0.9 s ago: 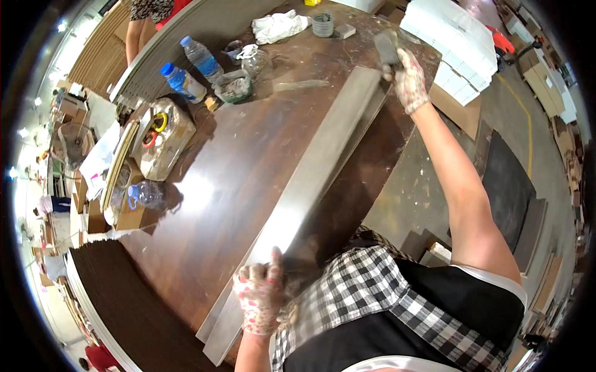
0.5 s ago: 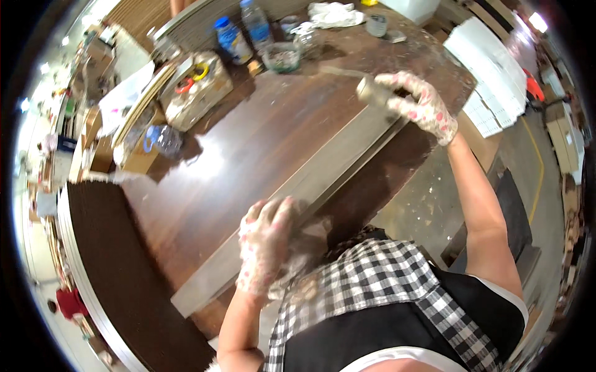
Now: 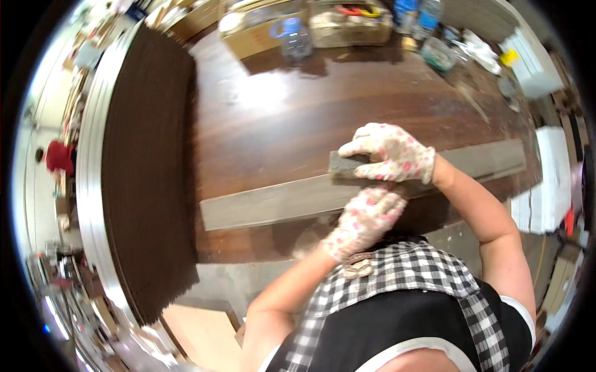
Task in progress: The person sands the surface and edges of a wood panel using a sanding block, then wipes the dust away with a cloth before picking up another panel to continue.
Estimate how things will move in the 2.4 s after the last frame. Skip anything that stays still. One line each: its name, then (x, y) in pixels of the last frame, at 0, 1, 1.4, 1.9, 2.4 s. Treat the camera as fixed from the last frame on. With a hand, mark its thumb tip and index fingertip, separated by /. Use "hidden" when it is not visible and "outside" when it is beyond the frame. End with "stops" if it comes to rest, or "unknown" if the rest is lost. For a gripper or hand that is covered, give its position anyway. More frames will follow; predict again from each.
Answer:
gray sanding block: (348, 165) (325, 178) (465, 148) (472, 141) (497, 144)
long gray wood panel: (361, 189) (379, 193) (401, 179) (441, 167) (439, 167)
left hand: (392, 217)/(402, 201) (416, 225)/(421, 214) (413, 216)/(422, 207) (413, 199)/(423, 163) (402, 197)/(413, 157)
right hand: (363, 175)/(350, 154) (345, 187)/(332, 164) (460, 158)/(455, 140) (472, 151)/(475, 144) (502, 148)/(502, 139)

